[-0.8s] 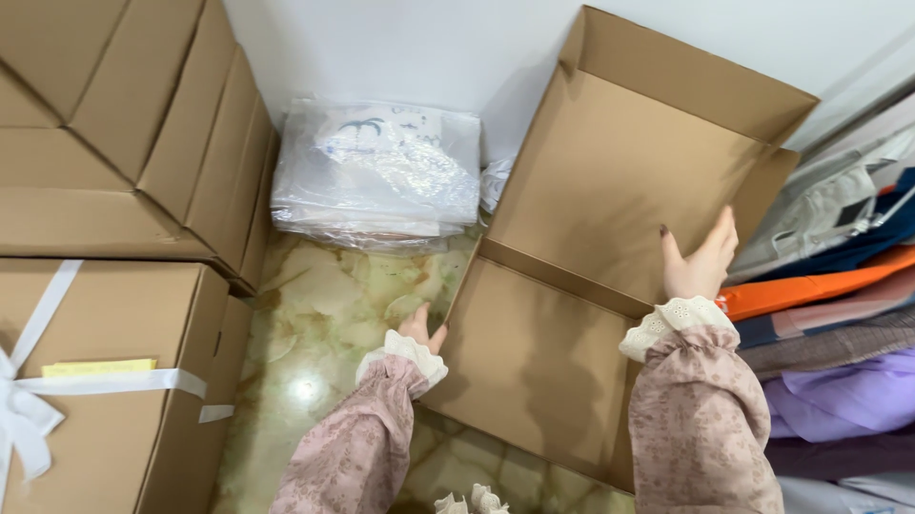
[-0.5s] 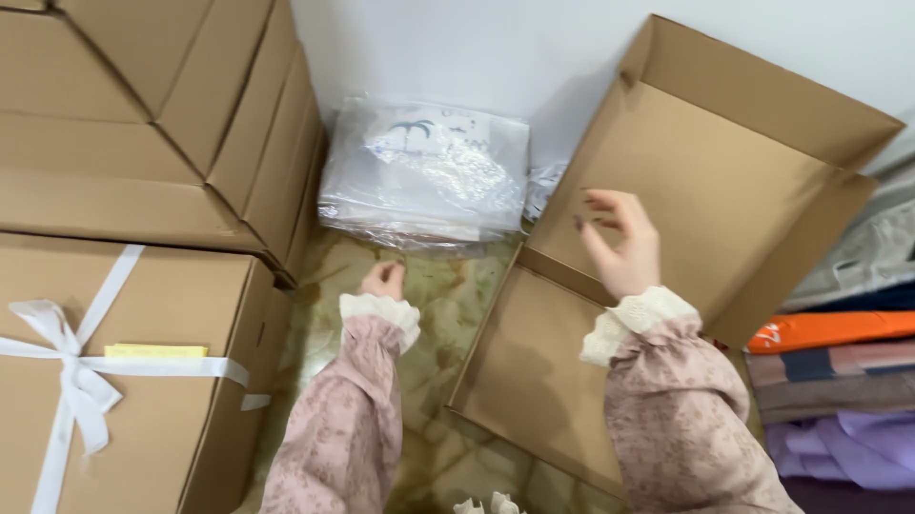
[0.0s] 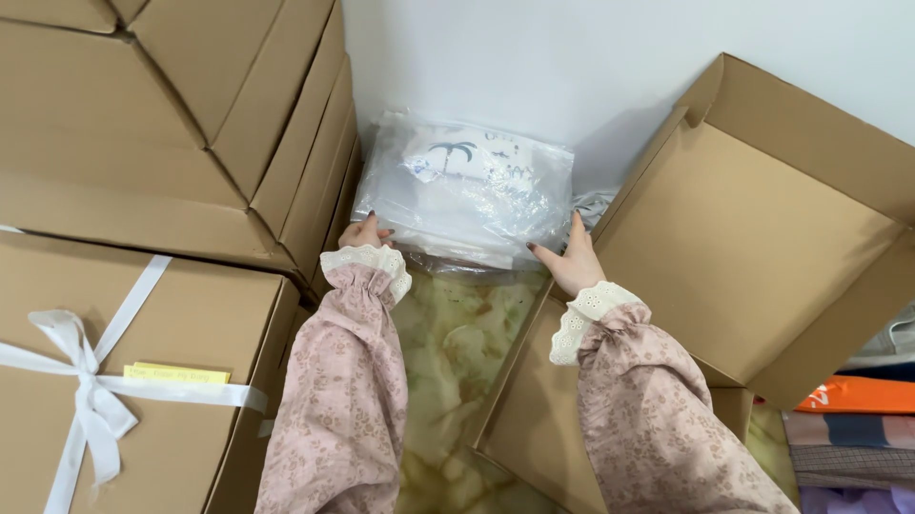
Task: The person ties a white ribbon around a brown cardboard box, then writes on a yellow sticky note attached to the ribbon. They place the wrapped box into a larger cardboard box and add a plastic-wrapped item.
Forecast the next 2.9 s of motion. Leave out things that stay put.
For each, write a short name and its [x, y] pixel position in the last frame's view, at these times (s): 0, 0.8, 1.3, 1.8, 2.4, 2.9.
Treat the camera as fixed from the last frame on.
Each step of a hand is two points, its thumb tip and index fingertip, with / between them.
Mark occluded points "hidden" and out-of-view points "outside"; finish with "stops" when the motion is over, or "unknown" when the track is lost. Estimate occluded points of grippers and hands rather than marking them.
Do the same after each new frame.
translucent plastic bag: [466, 186] [466, 182] [467, 153] [439, 215] [597, 364] [653, 395]
left hand: [378, 216]/[380, 228] [387, 161]/[378, 165] [402, 104]/[394, 109] [386, 197]/[383, 186] [482, 340]/[487, 312] [573, 350]/[576, 343]
right hand: [525, 242]/[575, 211] [532, 219]/[558, 219] [545, 208]/[564, 218] [540, 277]/[529, 273] [722, 429]/[738, 388] [758, 471]/[786, 439]

